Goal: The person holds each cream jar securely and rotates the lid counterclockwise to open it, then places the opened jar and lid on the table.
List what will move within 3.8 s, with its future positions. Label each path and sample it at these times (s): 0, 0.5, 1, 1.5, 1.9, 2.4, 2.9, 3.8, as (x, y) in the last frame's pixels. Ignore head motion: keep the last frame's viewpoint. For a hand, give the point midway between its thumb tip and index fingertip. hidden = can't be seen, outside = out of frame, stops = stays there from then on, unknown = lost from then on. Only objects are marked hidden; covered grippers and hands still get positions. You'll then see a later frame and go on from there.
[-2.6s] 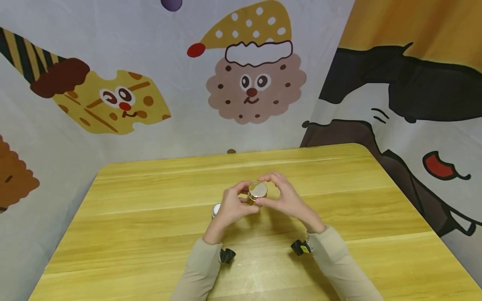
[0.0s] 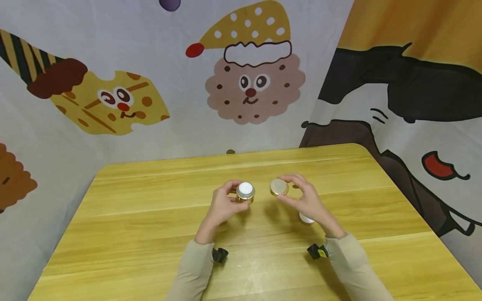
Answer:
round gold lid with white inside: (279, 187) (288, 190) (294, 195) (298, 197) (299, 198) (297, 197) (296, 199) (291, 203)
right hand: (280, 189) (289, 191) (294, 197) (299, 200) (296, 198) (297, 198) (295, 201) (287, 207)

